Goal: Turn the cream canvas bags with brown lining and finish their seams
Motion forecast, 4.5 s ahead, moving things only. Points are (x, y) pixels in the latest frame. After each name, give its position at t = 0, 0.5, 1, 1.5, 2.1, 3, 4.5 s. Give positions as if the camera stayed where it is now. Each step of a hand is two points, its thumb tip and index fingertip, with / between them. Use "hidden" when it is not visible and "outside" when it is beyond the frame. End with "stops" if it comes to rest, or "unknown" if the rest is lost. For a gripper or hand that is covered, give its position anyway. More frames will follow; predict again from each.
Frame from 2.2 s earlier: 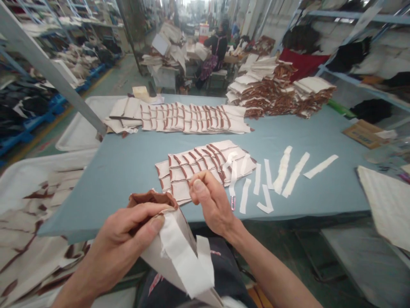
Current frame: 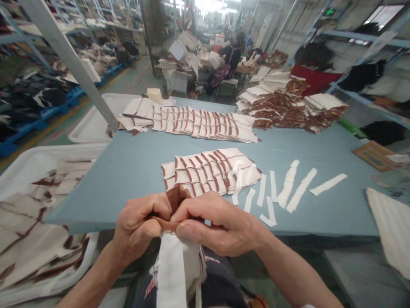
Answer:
cream canvas bag with brown lining: (183, 252) (181, 240) (190, 268) (210, 297) (211, 299) (189, 290) (186, 304)
white backing paper strip: (171, 272) (172, 285) (133, 276) outside hidden hidden hidden
left hand: (161, 230)/(157, 233) (165, 239)/(128, 264) (138, 227)/(112, 241) (190, 220)/(197, 235) (190, 223)/(184, 250) (173, 241)/(173, 266) (177, 247)/(163, 269)
right hand: (170, 240)/(181, 241) (177, 229)/(192, 224) (218, 261)/(215, 234) (202, 275)/(212, 232) (202, 270)/(208, 229) (183, 261)/(195, 247) (163, 282)/(189, 240)

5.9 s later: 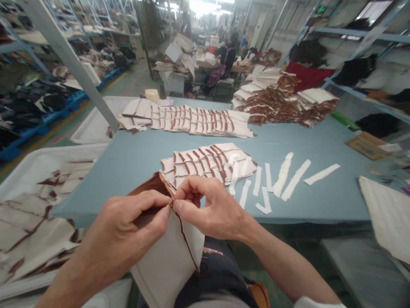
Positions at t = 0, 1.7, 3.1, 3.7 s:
cream canvas bag with brown lining: (170, 248) (177, 258) (178, 259) (174, 254)
left hand: (167, 205)/(177, 215) (162, 237)/(157, 256) (171, 214)/(165, 228) (178, 215)/(161, 223)
right hand: (176, 207)/(179, 208) (190, 185)/(198, 190) (182, 213)/(189, 211) (175, 202)/(185, 204)

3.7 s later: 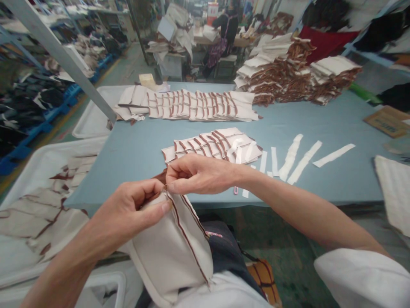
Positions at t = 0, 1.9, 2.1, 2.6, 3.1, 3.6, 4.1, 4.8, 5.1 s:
cream canvas bag with brown lining: (170, 244) hidden hidden hidden (170, 188) (158, 196) (157, 196) (159, 192) (158, 191)
purple thread snips: (236, 189) (236, 189) (236, 189) (237, 183) (217, 183) (175, 181) (173, 181) (174, 175) (171, 172)

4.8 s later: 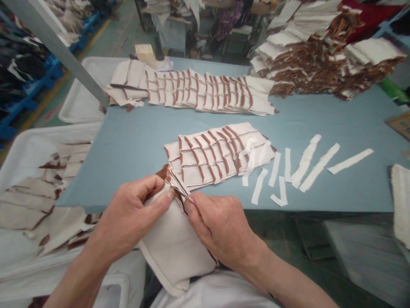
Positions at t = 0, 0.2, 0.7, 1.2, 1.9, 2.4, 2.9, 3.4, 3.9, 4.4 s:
cream canvas bag with brown lining: (174, 240) (174, 242) (177, 247) (190, 243) (201, 253) (195, 289) outside outside outside outside
purple thread snips: (187, 198) (185, 195) (182, 195) (277, 90) (233, 189) (248, 205) (248, 205) (248, 205) (248, 205) hidden
left hand: (170, 188)/(156, 209) (170, 189)/(155, 210) (172, 194)/(160, 214) (198, 212)/(192, 230) (199, 218)/(189, 229) (188, 238)/(178, 248) (177, 245)/(178, 254) (180, 261)/(178, 274) (173, 268)/(162, 278) (145, 271)/(136, 299)
right hand: (188, 199)/(189, 213) (186, 195)/(187, 210) (184, 195)/(184, 208) (254, 124)/(225, 153) (228, 186)/(231, 183) (197, 244)/(204, 229) (184, 245)/(187, 246) (171, 283)/(185, 230) (177, 238)/(173, 221) (172, 274)/(170, 264)

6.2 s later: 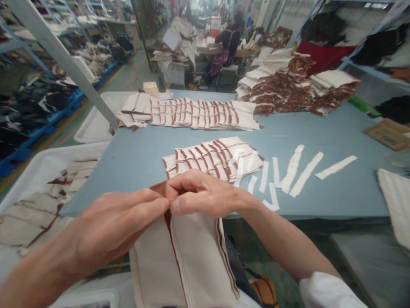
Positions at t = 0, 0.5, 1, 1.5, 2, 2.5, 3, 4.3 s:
cream canvas bag with brown lining: (179, 252) (183, 261) (177, 272) (176, 269) (185, 283) (187, 283) (187, 283) (179, 268)
left hand: (150, 213)/(171, 212) (158, 209)/(166, 218) (160, 213)/(162, 222) (149, 245)/(129, 270) (143, 234)/(150, 234) (160, 229)/(166, 243) (148, 230)/(147, 258) (164, 220)/(151, 239)
right hand: (171, 213)/(180, 211) (180, 213)/(183, 215) (175, 221)/(177, 222) (190, 219)/(196, 213) (180, 237)/(179, 240) (180, 237)/(173, 225) (148, 266)/(161, 225) (171, 224)/(174, 220)

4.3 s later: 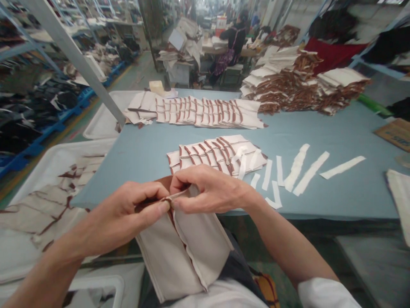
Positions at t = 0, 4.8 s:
cream canvas bag with brown lining: (183, 244) (196, 182)
left hand: (169, 202)/(158, 220) (195, 166)/(190, 176)
right hand: (176, 206)/(179, 202) (213, 152)/(217, 154)

